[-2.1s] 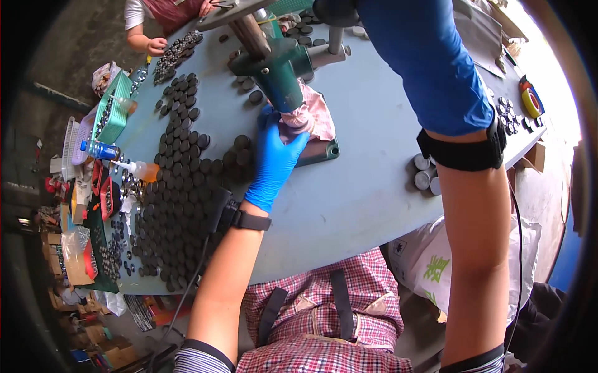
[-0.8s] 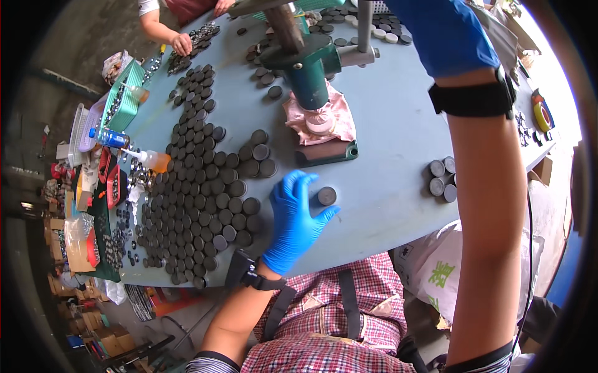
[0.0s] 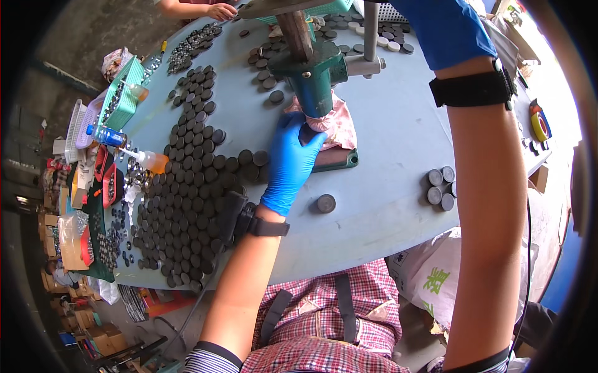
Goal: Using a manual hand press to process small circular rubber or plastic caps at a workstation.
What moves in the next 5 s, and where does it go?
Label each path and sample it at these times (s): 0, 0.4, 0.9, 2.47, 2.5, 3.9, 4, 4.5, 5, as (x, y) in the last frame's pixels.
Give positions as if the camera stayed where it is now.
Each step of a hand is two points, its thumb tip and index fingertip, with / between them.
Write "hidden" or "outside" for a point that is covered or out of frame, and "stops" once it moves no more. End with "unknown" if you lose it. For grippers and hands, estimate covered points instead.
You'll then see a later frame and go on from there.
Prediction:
press lever with black handle: (371, 19) (391, 22) (400, 61) (377, 1) (377, 0) (408, 34) (420, 39) (389, 23) (379, 7)
dark round cap: (307, 134) (312, 133) (315, 135) (329, 190) stops
grey round cap: (261, 158) (261, 158) (261, 158) (312, 133) (312, 133) (310, 138) (311, 138) (310, 135) (317, 191)
dark round cap: (265, 174) (265, 174) (265, 174) (265, 174) (265, 174) (265, 174) (265, 174) (265, 174) (284, 156)
left hand: (324, 135)/(313, 115) (333, 131)/(314, 103) (332, 137)/(316, 115) (328, 132)/(311, 108) (328, 132)/(310, 106) (329, 141)/(315, 119) (329, 141)/(314, 118) (330, 134)/(313, 113) (289, 197)/(272, 175)

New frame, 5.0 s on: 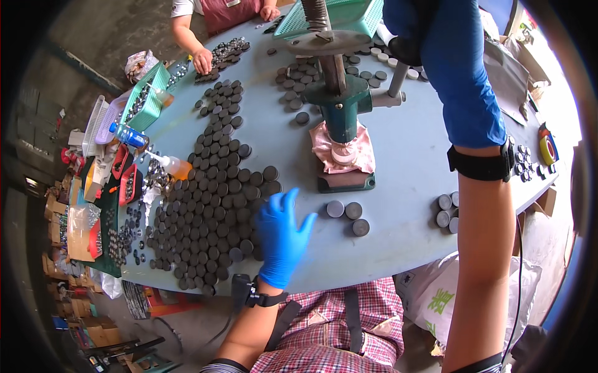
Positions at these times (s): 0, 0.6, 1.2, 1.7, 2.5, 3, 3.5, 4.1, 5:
press lever with black handle: (405, 49) (403, 42) (416, 85) (424, 101) (410, 57) (405, 47) (398, 35) (419, 80) (410, 56)
dark round cap: (301, 186) (328, 159) (336, 156) (344, 155) (332, 210) stops
dark round cap: (270, 173) (270, 173) (270, 173) (270, 173) (270, 173) (311, 162) (334, 156) (339, 160) (306, 170)
left hand: (309, 213)/(295, 191) (337, 160)/(331, 145) (346, 160)/(335, 138) (353, 158)/(339, 134) (315, 200)/(299, 177) (313, 166)/(311, 145) (348, 154)/(334, 129) (347, 162)/(332, 129) (295, 180)/(291, 153)
right hand: outside outside (514, 16)/(433, 39) (517, 56)/(447, 95) unknown

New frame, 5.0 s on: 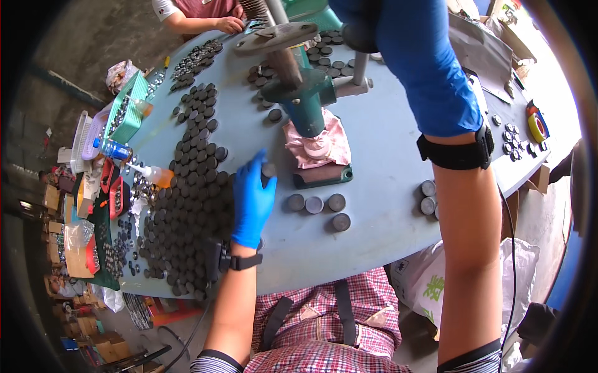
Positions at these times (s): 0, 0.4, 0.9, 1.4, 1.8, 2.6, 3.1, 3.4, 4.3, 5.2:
press lever with black handle: (362, 37) (361, 35) (343, 17) (358, 45) (379, 81) (363, 46) (359, 42) (361, 33) (375, 61) (387, 94)
dark round cap: (269, 170) (325, 197) stops
dark round cap: hidden hidden (292, 151) (300, 157) (305, 157) (269, 183) (300, 200) stops
dark round cap: hidden hidden hidden hidden hidden hidden (241, 182) (268, 167) (301, 156) (302, 155)
left hand: (271, 178)/(264, 152) (268, 200)/(254, 177) (305, 154)/(292, 136) (320, 157)/(294, 126) (322, 157)/(302, 126) (270, 192)/(262, 176) (247, 191)/(234, 176) (270, 175)/(263, 158) (322, 154)/(303, 125) (322, 155)/(305, 128)

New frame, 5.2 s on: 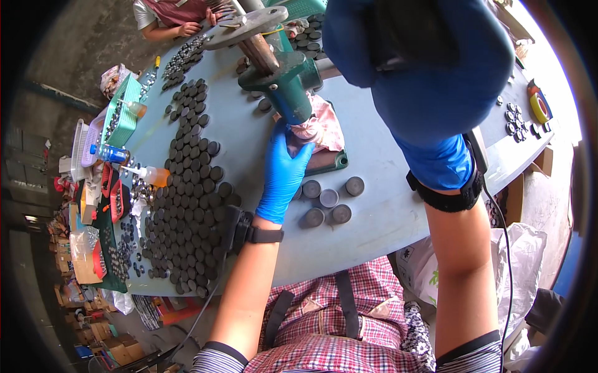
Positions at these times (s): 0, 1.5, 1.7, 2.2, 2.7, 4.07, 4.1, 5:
press lever with black handle: (355, 63) (335, 6) (318, 0) (341, 24) (354, 59) (334, 1) outside (355, 45)
dark round cap: (296, 145) (302, 195) stops
dark round cap: hidden (259, 159) (274, 142) (296, 146) (298, 147) (309, 212) stops
dark round cap: hidden hidden hidden hidden hidden (271, 153) (274, 148) (297, 146)
left hand: (316, 143)/(296, 116) (271, 162)/(268, 145) (294, 143)/(281, 126) (318, 144)/(292, 114) (313, 146)/(296, 120) (277, 158)/(268, 142) (280, 151)/(271, 134) (313, 147)/(294, 116)

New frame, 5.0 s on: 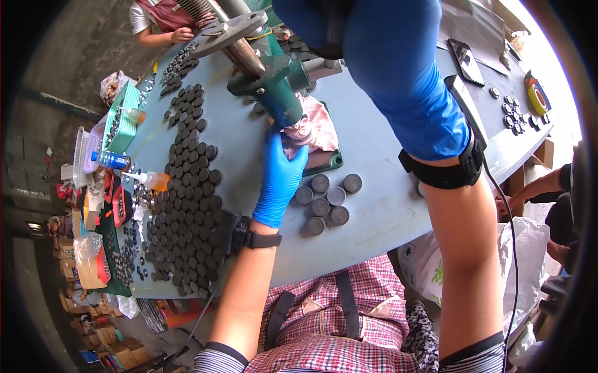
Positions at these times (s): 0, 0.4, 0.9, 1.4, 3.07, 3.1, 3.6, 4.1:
press lever with black handle: (325, 42) (322, 46) (304, 10) (308, 9) (337, 57) (338, 59) (315, 21) (311, 23)
dark round cap: (291, 146) (291, 143) (268, 184) (301, 193) stops
dark round cap: hidden hidden hidden (219, 179) (287, 145) (287, 145) (260, 158) (283, 198)
left hand: (308, 147)/(288, 117) (308, 138)/(290, 114) (272, 194)/(267, 170) (229, 184)/(219, 170) (310, 144)/(293, 117) (310, 144)/(293, 118) (273, 161)/(260, 149) (223, 157)/(213, 141)

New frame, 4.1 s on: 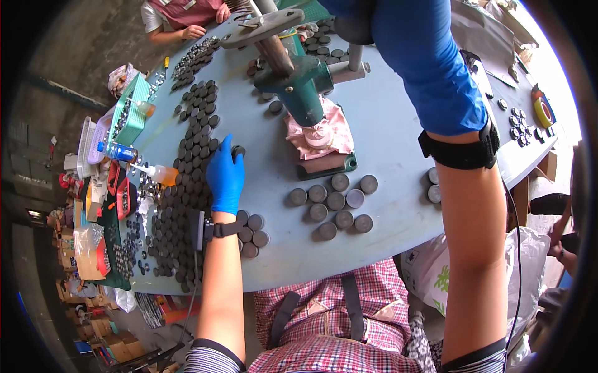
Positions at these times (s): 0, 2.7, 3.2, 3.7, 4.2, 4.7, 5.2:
press lever with black handle: (354, 29) hidden hidden (349, 22) (353, 20) (348, 17) (342, 14)
dark round cap: (237, 152) (296, 147) (290, 171) (288, 174) (291, 175) (292, 201) (304, 220)
left hand: (236, 154)/(227, 137) (300, 157)/(290, 136) (291, 187)/(289, 157) (292, 182)/(285, 162) (291, 182)/(282, 160) (302, 202)/(301, 186) (269, 246)/(259, 222)

